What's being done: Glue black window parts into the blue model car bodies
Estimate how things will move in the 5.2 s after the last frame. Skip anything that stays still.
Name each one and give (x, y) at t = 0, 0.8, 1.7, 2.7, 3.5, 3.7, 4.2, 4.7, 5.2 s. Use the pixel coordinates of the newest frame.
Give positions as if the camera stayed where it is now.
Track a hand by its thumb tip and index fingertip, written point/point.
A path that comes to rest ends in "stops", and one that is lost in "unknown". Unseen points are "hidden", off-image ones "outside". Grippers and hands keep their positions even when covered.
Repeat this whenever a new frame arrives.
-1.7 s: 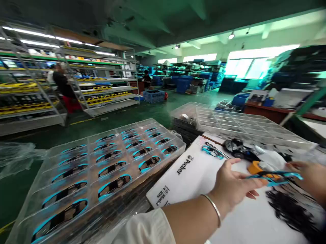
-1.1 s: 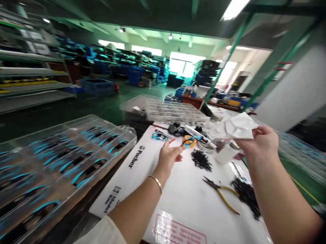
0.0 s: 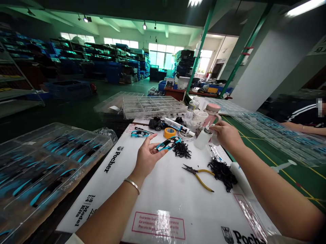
white wiping cloth: (214, 138) (177, 166) (181, 163) (183, 164) (187, 163) (209, 154) (214, 134) (213, 136) (179, 160)
thin toothpick-like stick: hidden hidden hidden hidden hidden hidden hidden (210, 125) (175, 146)
right hand: (216, 131)/(209, 129) (183, 158)/(172, 150) (187, 156)/(176, 150) (188, 155)/(179, 152) (193, 153)/(184, 149) (210, 140)/(208, 140) (211, 127)/(208, 123) (211, 125)/(210, 122) (176, 148)/(174, 148)

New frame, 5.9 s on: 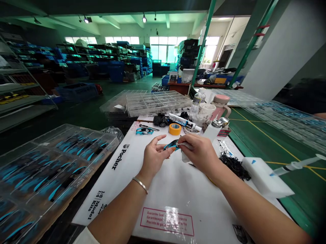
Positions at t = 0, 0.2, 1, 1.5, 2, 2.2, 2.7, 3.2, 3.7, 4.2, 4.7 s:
blue model car body: (172, 145) (172, 145) (175, 141) (172, 142) (173, 141) (173, 140) (172, 142) (172, 142) (175, 141) (172, 138) (182, 145)
white wiping cloth: (185, 157) (186, 159) (195, 161) (194, 159) (193, 162) (194, 159) (191, 160) (190, 162) (203, 150) (188, 113) (172, 121)
thin toothpick-like stick: (180, 144) (180, 143) (188, 144) (183, 141) (183, 144) (185, 140) (181, 142) (180, 144) (194, 133) hidden hidden
left hand: (176, 147)/(166, 136) (177, 147)/(166, 135) (175, 146)/(164, 134) (175, 145)/(164, 134) (175, 146)/(164, 134) (174, 146)/(164, 134) (175, 145)/(164, 134) (175, 146)/(164, 134) (172, 144)/(164, 134) (172, 145)/(162, 133) (178, 155)/(171, 134)
right hand: (182, 145)/(180, 145) (183, 145)/(181, 145) (190, 145)/(188, 145) (183, 141)/(183, 142) (186, 145)/(183, 146) (186, 142)/(184, 143) (184, 143)/(182, 144) (181, 144)/(180, 145) (197, 133)/(195, 133) (191, 106)/(190, 101) (187, 153)/(187, 133)

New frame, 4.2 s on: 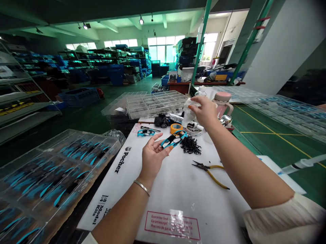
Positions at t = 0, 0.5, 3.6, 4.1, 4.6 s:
blue model car body: (174, 139) (184, 147) hidden hidden hidden
white wiping cloth: (189, 113) (173, 122) stops
left hand: (174, 146)/(163, 134) (181, 156)/(173, 136) (46, 177)/(47, 154) (18, 209)/(9, 190) (5, 215)/outside
right hand: (191, 106)/(191, 101) (189, 155)/(188, 134) unknown

